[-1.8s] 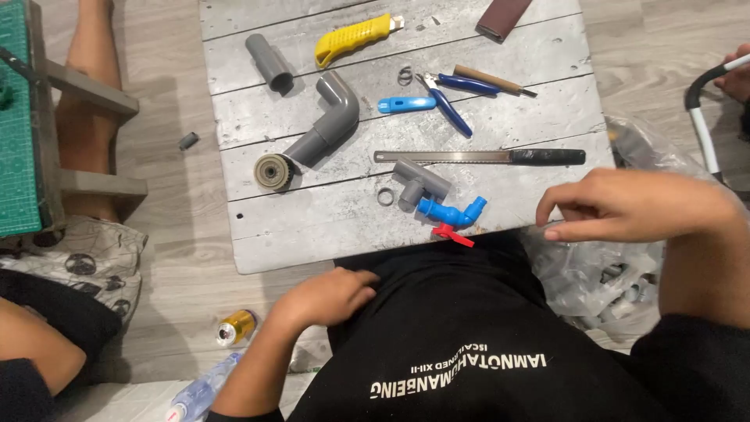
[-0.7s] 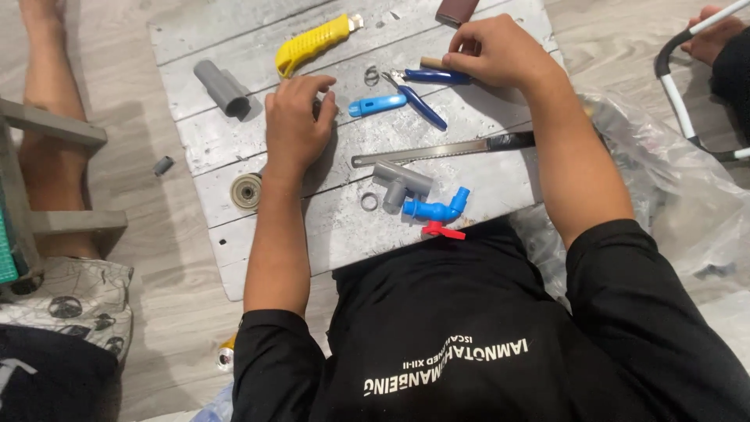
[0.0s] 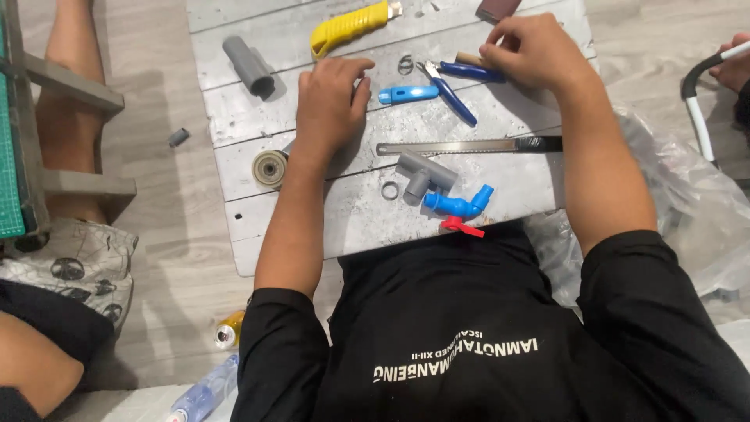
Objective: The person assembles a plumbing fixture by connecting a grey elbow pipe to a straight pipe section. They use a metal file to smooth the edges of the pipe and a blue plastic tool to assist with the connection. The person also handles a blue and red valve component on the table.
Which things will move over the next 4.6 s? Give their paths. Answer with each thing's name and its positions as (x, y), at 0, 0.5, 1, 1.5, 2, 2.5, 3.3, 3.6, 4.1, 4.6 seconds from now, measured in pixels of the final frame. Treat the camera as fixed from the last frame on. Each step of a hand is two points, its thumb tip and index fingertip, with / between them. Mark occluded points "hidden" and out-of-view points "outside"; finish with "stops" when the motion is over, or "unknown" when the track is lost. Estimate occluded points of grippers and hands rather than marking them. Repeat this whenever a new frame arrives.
wooden-handled carving tool: (471, 59) (480, 59) (482, 55) (482, 21) (493, 25) (464, 40) (456, 44) (457, 48) (450, 58) (449, 54)
small split grey ring: (405, 64) (405, 64) (405, 64) (405, 64) (405, 64) (421, 54) (401, 59) (397, 56) (407, 68) (451, 33)
left hand: (367, 84)/(371, 66) (371, 77)/(380, 62) (397, 98)/(401, 76) (396, 94)/(399, 81) (402, 103)/(401, 76) (407, 100)/(404, 75) (408, 102)/(399, 72) (405, 102)/(399, 71) (404, 102)/(401, 73) (404, 92)/(412, 48)
right hand: (487, 52)/(492, 48) (488, 53)/(498, 46) (483, 63)/(495, 54) (491, 33)/(495, 26) (478, 38)/(485, 26) (463, 56)/(469, 38) (459, 56)/(464, 40) (462, 53)/(471, 46) (459, 54)/(466, 47) (463, 52)/(464, 50)

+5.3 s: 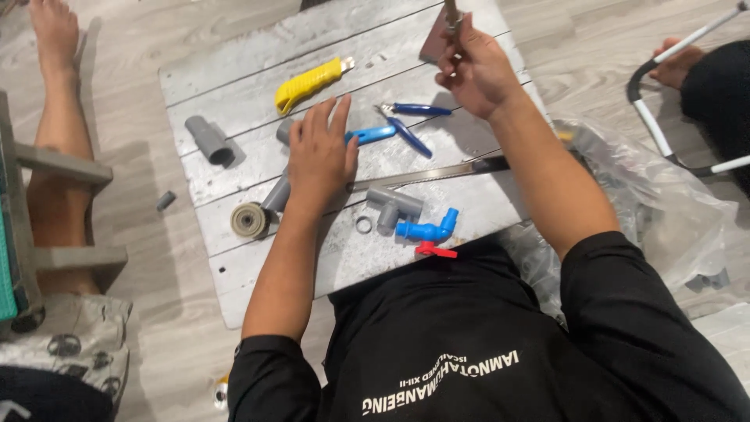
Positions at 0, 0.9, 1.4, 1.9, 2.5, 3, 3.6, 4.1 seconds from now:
wooden-handled carving tool: (452, 14) (362, 112) (359, 129) (353, 137) (404, 102) (414, 81) (442, 70) (461, 63)
small split grey ring: (454, 23) (385, 114) (385, 126) (375, 130) (360, 132) (364, 138) (398, 121) (434, 102)
left hand: (356, 139)/(344, 95) (382, 147)/(365, 113) (378, 141)/(374, 122) (374, 137)/(362, 124) (358, 136)/(352, 127) (373, 142)/(360, 140) (379, 146)/(365, 139) (371, 143)/(371, 133)
right hand: (472, 17)/(448, 37) (385, 105)/(379, 118) (380, 120)/(368, 123) (380, 128)/(375, 129) (410, 71)/(412, 76) (409, 76)/(407, 79) (387, 130)/(376, 118) (442, 80)/(465, 75)

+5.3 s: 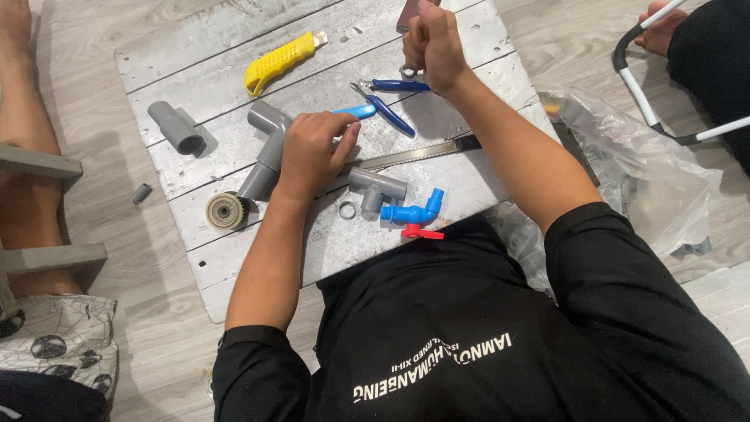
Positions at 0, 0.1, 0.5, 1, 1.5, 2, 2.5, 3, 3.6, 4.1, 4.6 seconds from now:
wooden-handled carving tool: hidden hidden (416, 56) (416, 68) (418, 67) (427, 54) (435, 42) (443, 64) (462, 52) stops
black-handled metal saw blade: (441, 149) (441, 149) (441, 149) (441, 149) (441, 149) (441, 149) (441, 149) (441, 149) (453, 140) (365, 120) (266, 97)
grey PVC tee fitting: (376, 190) (376, 190) (376, 190) (376, 190) (376, 190) (376, 190) (382, 187) (380, 190) (358, 173) (291, 102) (271, 86)
left hand: (354, 126)/(354, 123) (354, 126)/(354, 123) (357, 126)/(355, 123) (356, 130)/(354, 127) (356, 132)/(353, 126) (379, 166)/(366, 144) (392, 224)/(381, 173) (384, 225)/(378, 173) (371, 192)/(366, 164) (255, 83)/(294, 67) (229, 85)/(264, 66)
right hand: (426, 9)/(434, 49) (426, 9)/(435, 50) (427, 8)/(432, 51) (429, 2)/(434, 45) outside/(442, 45) (439, 10)/(424, 39) (409, 57)/(417, 57) (450, 66)/(457, 39) (504, 143)/(508, 119) (461, 5)/(433, 6) (356, 90)/(363, 91)

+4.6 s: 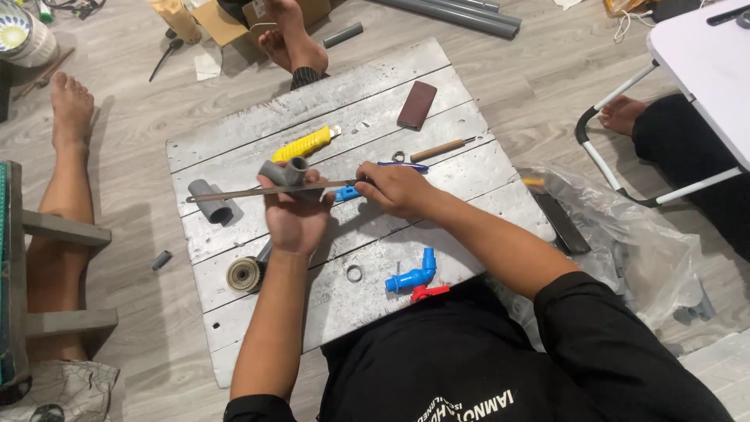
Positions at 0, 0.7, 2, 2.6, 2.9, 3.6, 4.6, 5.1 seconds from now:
black-handled metal saw blade: (287, 189) (303, 192) (304, 215) (324, 203) (315, 216) (316, 206) (315, 205) (319, 199)
grey PVC tee fitting: (289, 177) (287, 181) (295, 191) (302, 191) (308, 199) (298, 193) stops
left hand: (256, 177)/(286, 163) (254, 179)/(282, 165) (274, 177)/(294, 172) (287, 185)/(302, 176) (293, 186)/(308, 171) (273, 177)/(298, 189) (271, 185)/(291, 192) (273, 181)/(297, 192)
right hand: (358, 181)/(364, 181) (363, 180)/(369, 180) (357, 194)/(376, 184) (374, 184)/(386, 175) (369, 195)/(377, 184) (364, 183)/(380, 177) (364, 187)/(377, 178) (365, 181)/(379, 171)

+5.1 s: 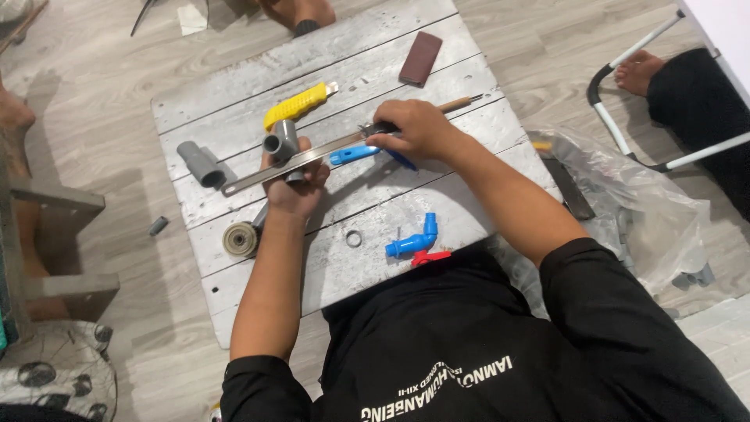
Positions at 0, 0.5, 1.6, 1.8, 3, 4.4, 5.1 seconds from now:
black-handled metal saw blade: (314, 155) (317, 152) (320, 163) (315, 168) (315, 167) (295, 186) (292, 181)
grey PVC tee fitting: (286, 148) (285, 145) (306, 149) stops
left hand: (264, 136)/(292, 149) (262, 135)/(290, 148) (283, 135)/(294, 119) (287, 135)/(298, 120) (289, 126)/(298, 118) (297, 133)/(306, 127) (291, 133)/(300, 126)
right hand: (365, 135)/(380, 125) (367, 141)/(381, 125) (369, 155)/(377, 136) (365, 159)/(373, 141) (366, 152)/(379, 136) (351, 163)/(361, 149) (352, 158)/(363, 150)

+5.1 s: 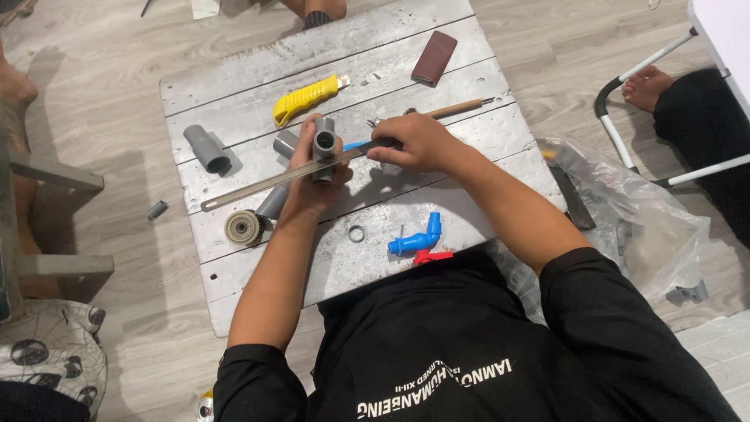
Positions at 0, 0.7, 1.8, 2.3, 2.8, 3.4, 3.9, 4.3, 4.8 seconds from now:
black-handled metal saw blade: (305, 171) (321, 149) (322, 153) (325, 152) (322, 145) (317, 149) (316, 149) (316, 150) (316, 161)
grey PVC tee fitting: (323, 144) (296, 140) (302, 146) (311, 144) (299, 142) (299, 144) (297, 144) (297, 144) (308, 143)
left hand: (306, 123)/(315, 117) (280, 117)/(296, 119) (285, 124)/(306, 130) (296, 125)/(312, 126) (279, 129)/(304, 147) (279, 128)/(306, 147) (277, 129)/(306, 146) (277, 128)/(305, 145) (298, 134)/(314, 146)
right hand: (367, 152)/(377, 145) (381, 132)/(390, 128) (382, 133)/(391, 138) (382, 135)/(390, 141) (381, 131)/(394, 133) (379, 134)/(390, 135) (380, 135)/(391, 136) (380, 135)/(391, 137) (378, 144)/(389, 136)

